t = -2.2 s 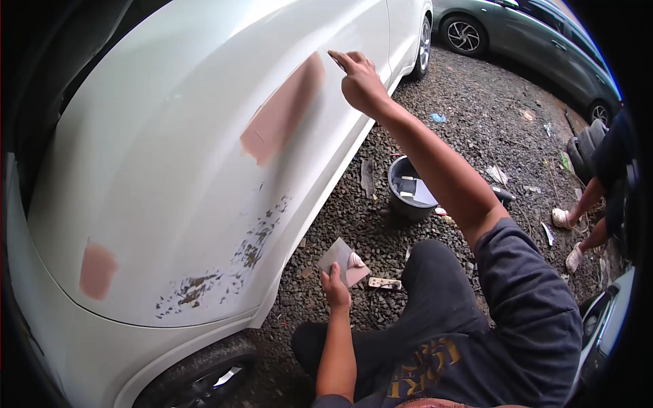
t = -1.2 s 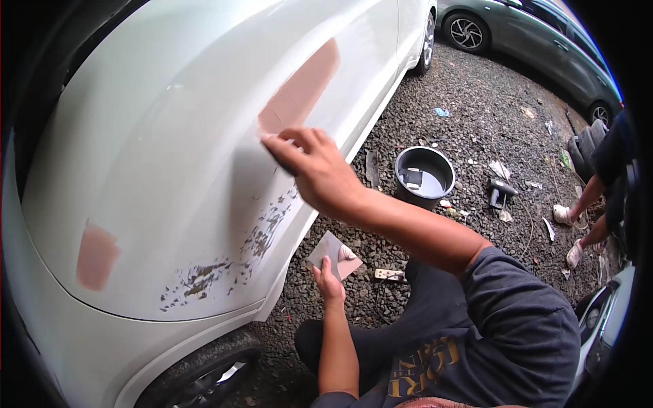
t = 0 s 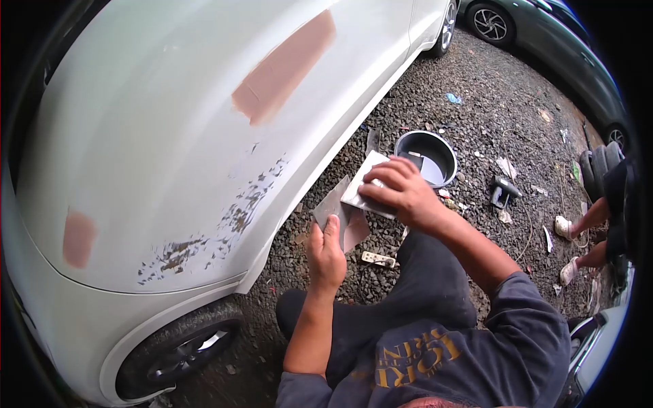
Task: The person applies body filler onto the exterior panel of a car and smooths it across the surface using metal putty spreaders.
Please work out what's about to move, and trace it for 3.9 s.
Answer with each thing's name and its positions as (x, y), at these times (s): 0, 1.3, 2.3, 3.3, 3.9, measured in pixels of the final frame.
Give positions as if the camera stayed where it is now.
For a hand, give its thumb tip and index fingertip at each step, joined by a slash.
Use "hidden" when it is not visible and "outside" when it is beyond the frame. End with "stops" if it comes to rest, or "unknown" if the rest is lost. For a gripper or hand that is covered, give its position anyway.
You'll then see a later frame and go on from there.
large metal putty spreader: (340, 214) (332, 210) (434, 192) (400, 176) (392, 171)
small metal putty spreader: (371, 185) (399, 201) (408, 150) (338, 104) (348, 91)
left hand: (330, 217)/(329, 202) (315, 213)/(305, 197) (429, 195)/(425, 182) (396, 176)/(397, 169) (386, 171)/(395, 164)
right hand: (378, 200)/(362, 188) (400, 215)/(387, 203) (433, 135)/(405, 132) (336, 130)/(329, 106) (342, 115)/(338, 92)

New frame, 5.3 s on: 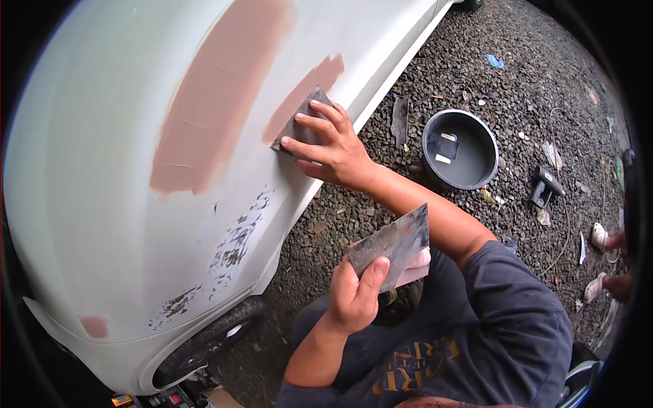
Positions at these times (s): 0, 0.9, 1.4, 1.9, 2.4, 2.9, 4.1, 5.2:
large metal putty spreader: (393, 250) (404, 249) (397, 249) (403, 249) (409, 248) (411, 251) (422, 253) (420, 260)
small metal putty spreader: (303, 124) (321, 113) (318, 130) (311, 94) (332, 79) (347, 74) (345, 73) (326, 117)
left hand: (378, 260)/(391, 234) (393, 259)/(408, 230) (387, 259)/(403, 230) unknown
right hand: (304, 163)/(284, 144) (319, 154)/(300, 131) (319, 165)/(299, 146) (310, 135)/(290, 112) (331, 117)/(317, 87) (345, 109)/(332, 77) (345, 110)/(334, 77) (327, 149)/(313, 125)

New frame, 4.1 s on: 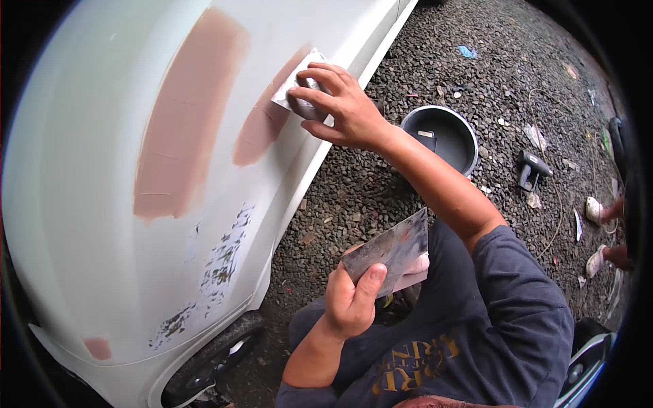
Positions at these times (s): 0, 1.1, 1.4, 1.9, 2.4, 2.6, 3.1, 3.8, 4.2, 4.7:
large metal putty spreader: (391, 254) (391, 260) (399, 262) (359, 239) (358, 171) (374, 169) (383, 163) (361, 169) (332, 168) (351, 224)
small metal putty spreader: (303, 87) (294, 131) (277, 126) (313, 143) (417, 191) (417, 173) (416, 194) (450, 152) (422, 193) (423, 126)
left hand: (379, 263)/(406, 239) (379, 272)/(396, 238) (382, 276)/(402, 245) (340, 247)/(347, 212) (344, 168)/(345, 148) (360, 163)/(359, 146) (374, 166)/(368, 148) (351, 176)/(332, 150) (321, 180)/(304, 160) (341, 238)/(338, 216)
right hand: (309, 122)/(292, 93) (299, 161)/(281, 140) (284, 166)/(258, 142) (322, 172)/(304, 145) (421, 212)/(410, 190) (425, 198)/(411, 180) (415, 223)/(401, 214) (452, 177)/(437, 161) (424, 205)/(419, 179) (456, 108)/(419, 102)

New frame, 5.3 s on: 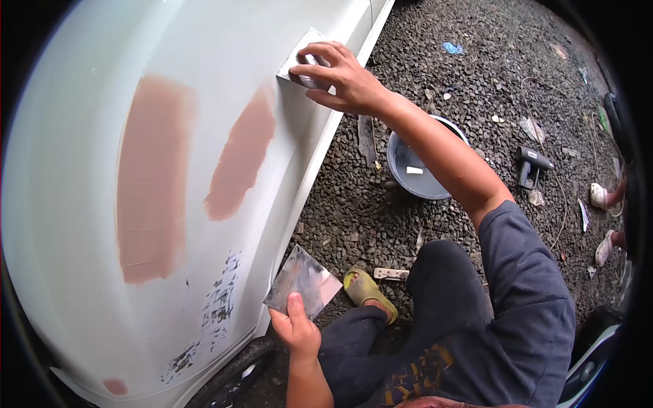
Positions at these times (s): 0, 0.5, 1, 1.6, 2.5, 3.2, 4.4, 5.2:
large metal putty spreader: (302, 285) (313, 288) (317, 288) (324, 292) (318, 292) (317, 289) (332, 218) (305, 226)
small metal putty spreader: (305, 61) (295, 66) (290, 75) (361, 44) (307, 52) (307, 58) (391, 183) (377, 191)
left hand: (291, 295)/(281, 273) (304, 304)/(290, 278) (306, 298)/(306, 281) (315, 304)/(309, 285) (311, 303)/(307, 287) (311, 300)/(305, 284) (308, 219)/(306, 197) (297, 240)/(281, 218)
right hand: (312, 92)/(293, 72) (301, 97)/(282, 76) (297, 110)/(278, 85) (358, 71)/(351, 38) (310, 82)/(294, 52) (309, 87)/(296, 60) (412, 220)/(380, 169) (383, 220)/(370, 190)

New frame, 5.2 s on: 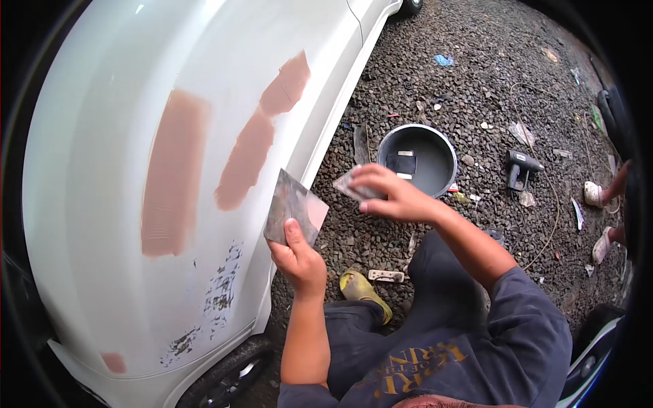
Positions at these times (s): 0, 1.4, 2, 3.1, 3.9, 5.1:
large metal putty spreader: (295, 211) (296, 242) (296, 243) (309, 219) (289, 254) (337, 202)
small metal putty spreader: (357, 186) (297, 72) (309, 95) (341, 202) (312, 61) (401, 183)
left hand: (288, 221)/(276, 205) (287, 246)/(282, 236) (288, 250)/(282, 236) (288, 215)/(287, 201) (271, 254)/(264, 234) (323, 200)/(316, 182)
right hand: (362, 210)/(352, 185) (298, 98)/(285, 75) (314, 118)/(300, 97) (359, 234)/(331, 196) (312, 77)/(305, 50) (405, 199)/(395, 171)

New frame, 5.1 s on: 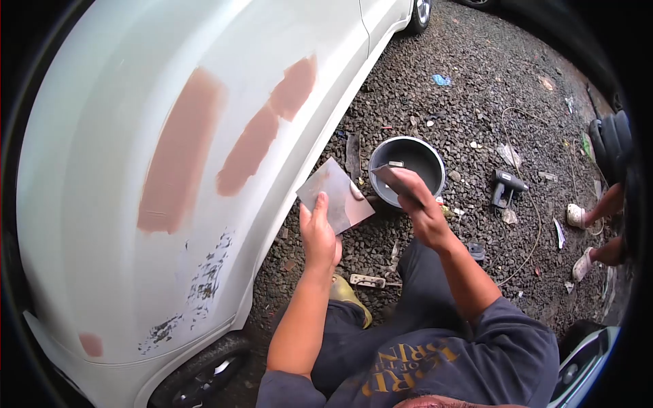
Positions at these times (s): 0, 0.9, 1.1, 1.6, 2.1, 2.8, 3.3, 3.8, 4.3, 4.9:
large metal putty spreader: (335, 197) (393, 240) (382, 222) (394, 198) (347, 213) (296, 247) (288, 256) (302, 237) (326, 205) (340, 211)
small metal putty spreader: (396, 184) (407, 194) (427, 223) (540, 117) (416, 132) (332, 55) (323, 88) (335, 120) (368, 206) (365, 206)
left hand: (322, 193)/(315, 177) (387, 228)/(392, 215) (372, 212)/(378, 202) (377, 184)/(391, 176) (329, 210)/(334, 188) (276, 246)/(275, 227) (268, 254)/(266, 238) (278, 236)/(285, 219) (310, 202)/(312, 191) (340, 215)/(339, 205)
right hand: (398, 199)/(391, 172) (412, 177)/(406, 174) (434, 210)/(431, 202) (558, 116)/(573, 79) (423, 136)/(412, 126) (323, 65)/(334, 44) (319, 106)/(319, 82) (334, 142)/(332, 119) (376, 220)/(362, 199) (374, 223)/(359, 215)

